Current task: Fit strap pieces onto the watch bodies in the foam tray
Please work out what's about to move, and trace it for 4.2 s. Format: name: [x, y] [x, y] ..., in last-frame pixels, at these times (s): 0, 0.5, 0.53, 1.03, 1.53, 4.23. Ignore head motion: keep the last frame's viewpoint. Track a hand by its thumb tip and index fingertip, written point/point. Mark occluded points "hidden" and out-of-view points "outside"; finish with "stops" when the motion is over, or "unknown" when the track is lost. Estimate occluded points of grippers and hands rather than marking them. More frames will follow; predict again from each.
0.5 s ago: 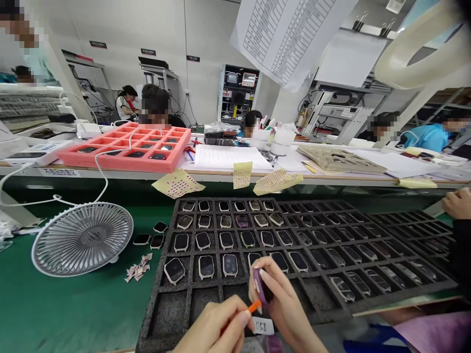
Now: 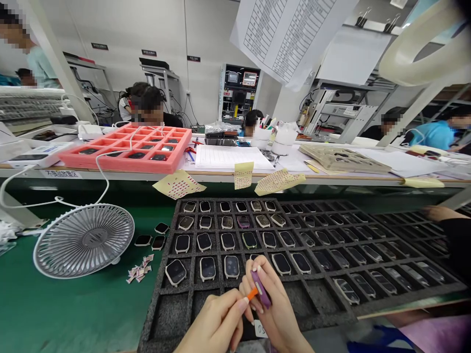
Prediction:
orange pry tool: [250, 296] [249, 296] [250, 297] [251, 302] [252, 303] [141, 278]
purple watch body: [261, 289] [262, 291] [262, 293] [262, 296] [264, 296] [265, 260]
black foam watch tray labeled 058: [238, 264] [238, 264] [238, 264] [238, 264] [238, 264] [235, 238]
left hand: [249, 296]/[251, 325] [249, 297]/[252, 327] [249, 296]/[252, 327] [252, 301]/[251, 333] [251, 303]/[252, 335] [156, 263]/[159, 255]
right hand: [256, 266]/[256, 279] [257, 269]/[256, 280] [258, 270]/[257, 281] [259, 277]/[258, 285] [261, 275]/[261, 285] [317, 273]/[322, 262]

